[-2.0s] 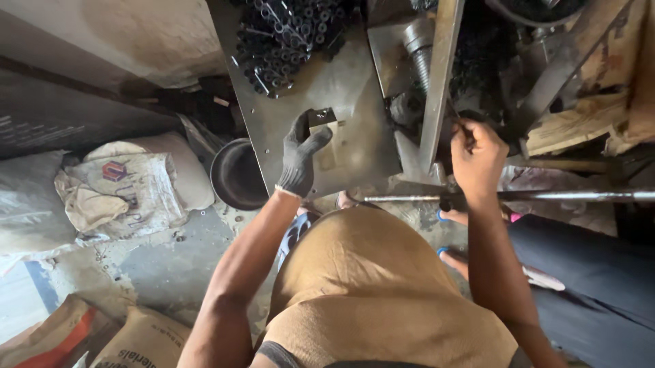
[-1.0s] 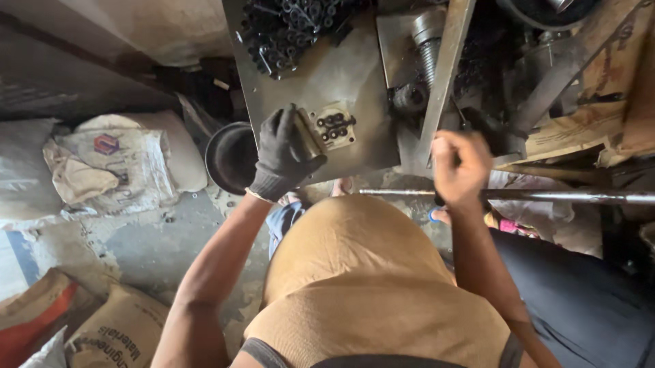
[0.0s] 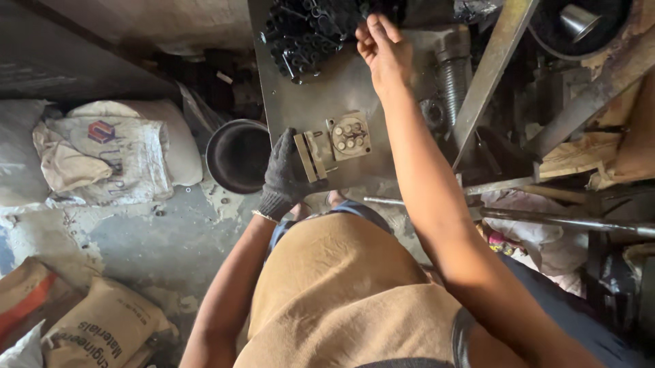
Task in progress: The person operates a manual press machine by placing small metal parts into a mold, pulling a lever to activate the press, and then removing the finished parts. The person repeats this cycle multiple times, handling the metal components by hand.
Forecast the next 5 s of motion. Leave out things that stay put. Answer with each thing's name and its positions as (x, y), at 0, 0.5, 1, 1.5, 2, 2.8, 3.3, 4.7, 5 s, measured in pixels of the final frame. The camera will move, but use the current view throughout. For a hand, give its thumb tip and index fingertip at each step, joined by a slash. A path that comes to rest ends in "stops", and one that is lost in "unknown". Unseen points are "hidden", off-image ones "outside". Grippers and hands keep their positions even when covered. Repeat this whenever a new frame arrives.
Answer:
metal mold upper half with guide pins: (315, 155) (316, 152) (313, 153) (321, 141) (331, 148) (414, 16) (419, 22) (433, 10) (427, 14)
metal mold base plate with cavities: (349, 136) (348, 133) (347, 146) (348, 145) (345, 155) (425, 25) (428, 30) (443, 21) hidden
thin screwdriver-like tool: (485, 149) (485, 149) (485, 149) (485, 149) (485, 149) (494, 126) (499, 130) hidden hidden
long steel clamp screw handle: (473, 210) (473, 210) (473, 210) (473, 210) (473, 210) (473, 210) (473, 210) (469, 215) (420, 200)
left hand: (325, 185)/(288, 130) (327, 181)/(296, 132) (325, 183)/(294, 132) (320, 170)/(309, 119) (345, 163)/(324, 135) (406, 52)/(385, 18) (403, 42)/(399, 30) (400, 32)/(390, 12) (319, 139)/(318, 119)
right hand: (372, 25)/(373, 24) (382, 150)/(356, 112) (369, 165)/(349, 127) (356, 159)/(359, 113) (409, 180)/(414, 148) (471, 145)/(483, 133) (475, 143)/(483, 137) (463, 251)/(458, 234) (482, 186)/(487, 179)

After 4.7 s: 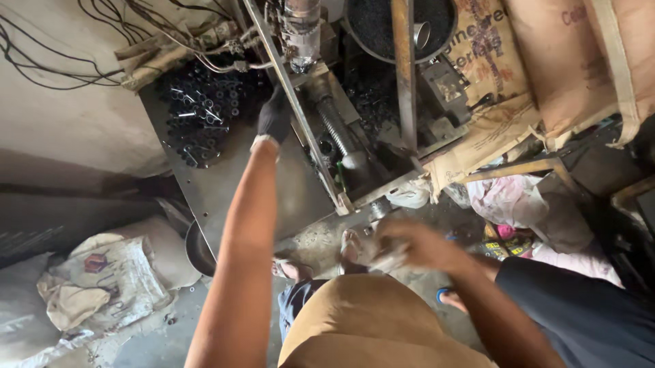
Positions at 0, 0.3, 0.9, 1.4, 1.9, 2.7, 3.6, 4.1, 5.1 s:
long steel clamp screw handle: (384, 227) (378, 225) (378, 222) (398, 224) (394, 218) (380, 216) (374, 225) (382, 226) (386, 225)
small control lever with black grip: (481, 109) (481, 109) (481, 109) (481, 109) (481, 109) (481, 109) (442, 84) (449, 83) (449, 79)
left hand: (291, 99)/(281, 88) (252, 203)/(249, 187) (266, 236)/(268, 224) (344, 261)/(343, 243) (313, 271)/(305, 272) (330, 251)/(324, 253) (331, 259)/(322, 261) (345, 259)/(332, 263) (345, 258)/(333, 264)
right hand: (385, 263)/(378, 248) (424, 193)/(426, 185) (430, 208)/(430, 219) (541, 149)/(547, 142) (523, 138)/(518, 138) (489, 142)/(486, 139) (437, 82)/(435, 76) stops

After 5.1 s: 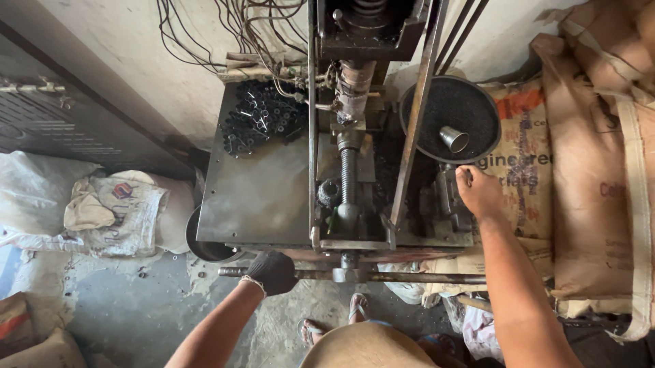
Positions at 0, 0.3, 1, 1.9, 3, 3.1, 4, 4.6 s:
long steel clamp screw handle: (349, 275) (348, 275) (349, 274) (351, 277) (356, 266) (356, 267) (359, 268) (365, 272)
small control lever with black grip: (468, 177) (468, 177) (471, 176) (469, 184) (486, 217) (487, 218) (486, 231) hidden
left hand: (294, 278)/(282, 278) (296, 278)/(283, 278) (295, 277)/(284, 276) (300, 280)/(287, 279) (301, 270)/(293, 267) (301, 270)/(294, 266) (270, 264)/(262, 257) (269, 272)/(259, 266)
right hand: (458, 171)/(461, 170) (458, 170)/(462, 167) (462, 170)/(464, 167) (467, 175)/(466, 171) (484, 208)/(484, 212) (487, 215)/(486, 216) (499, 224)/(502, 222) (385, 122)/(385, 115)

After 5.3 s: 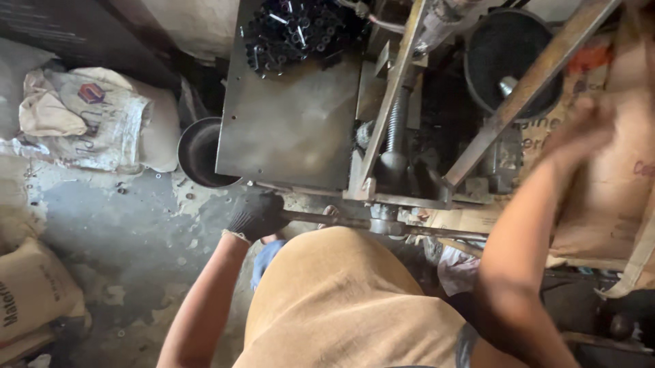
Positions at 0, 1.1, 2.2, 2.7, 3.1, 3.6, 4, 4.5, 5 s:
thin screwdriver-like tool: hidden hidden hidden hidden hidden (428, 182) (430, 142) (434, 89) (450, 91)
long steel clamp screw handle: (386, 225) (385, 228) (402, 229) (395, 235) (393, 236) (401, 238) (385, 234) (376, 233) (376, 233)
left hand: (288, 217)/(276, 212) (284, 185)/(285, 179) (297, 216)/(288, 216) (316, 223)/(318, 213) (279, 171)/(282, 163) (277, 172)/(280, 167) (281, 160)/(286, 155) (387, 80)/(371, 49) (378, 76)/(361, 46)
right hand: (584, 101)/(591, 97) (543, 199)/(543, 200) (556, 229)/(542, 237) (608, 267)/(574, 274) (291, 222)/(295, 216) (498, 239)/(491, 239) (591, 270)/(593, 275) (435, 69)/(435, 77) (444, 77)/(440, 74)

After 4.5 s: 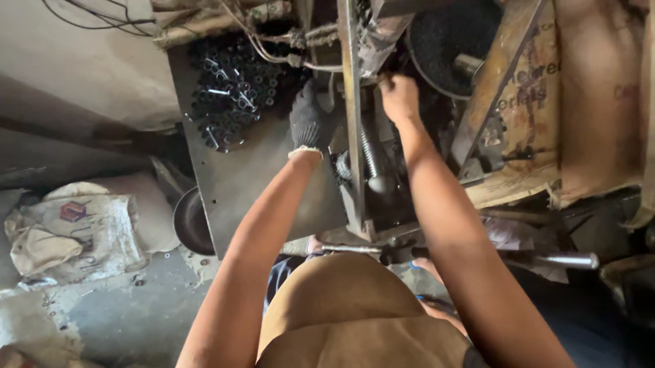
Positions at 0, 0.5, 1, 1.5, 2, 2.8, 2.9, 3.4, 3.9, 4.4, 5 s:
metal mold upper half with guide pins: hidden (329, 84) (240, 195) (240, 209) (229, 219) (212, 237) (211, 238) (211, 224) (218, 221) (205, 237) (228, 227)
metal mold base plate with cavities: hidden (336, 94) (274, 192) (273, 196) (279, 200) (279, 200) (279, 200) (279, 200) (276, 193) (261, 213) (262, 218)
black molded ring cluster: hidden hidden hidden hidden hidden (276, 200) (279, 198) (281, 125) hidden hidden hidden
thin screwdriver-like tool: (388, 82) (405, 83) (388, 193) (390, 197) (384, 185) (385, 197) stops
left hand: (342, 105)/(313, 81) (332, 106)/(303, 83) (270, 214)/(241, 187) (278, 213)/(253, 180) (296, 219)/(286, 168) (255, 242)/(213, 201) (252, 244)/(204, 200) (252, 240)/(207, 194) (257, 240)/(219, 198) (249, 246)/(218, 201) (265, 241)/(240, 204)
right hand: (383, 69)/(385, 74) (395, 78)/(391, 74) (374, 208)/(377, 200) (383, 200)/(386, 198) (382, 196)/(386, 195) (299, 203)/(304, 193) (293, 191)/(302, 182) (283, 123)/(288, 125) (291, 182)/(288, 158) (287, 229)/(257, 194) (295, 227)/(297, 197)

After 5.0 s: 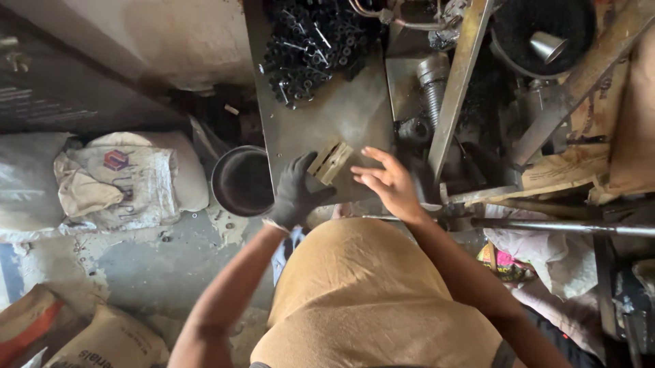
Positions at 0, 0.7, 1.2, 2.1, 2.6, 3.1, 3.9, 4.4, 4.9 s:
metal mold upper half with guide pins: (325, 159) (390, 63) (421, 50) (435, 46) (441, 50) (441, 50) hidden hidden hidden
metal mold base plate with cavities: (336, 166) (399, 73) (417, 64) (429, 59) hidden hidden hidden hidden hidden
long steel clamp screw handle: (458, 223) (458, 223) (458, 223) (458, 223) (456, 216) (417, 219) (446, 221) (439, 219) (429, 211)
left hand: (331, 191)/(313, 151) (396, 88)/(374, 67) (402, 58)/(391, 45) (412, 65)/(402, 56) (328, 172)/(328, 158) (307, 191)/(306, 176) (372, 240)/(372, 222) (343, 244)/(329, 240) (342, 238)/(327, 235)
right hand: (368, 178)/(370, 150) (460, 159)/(467, 146) (454, 160)/(461, 151) (465, 155)/(469, 156) (537, 231)/(550, 223) (399, 220)/(394, 212) (633, 199)/(635, 198) (585, 180)/(583, 178) (558, 169)/(552, 171)

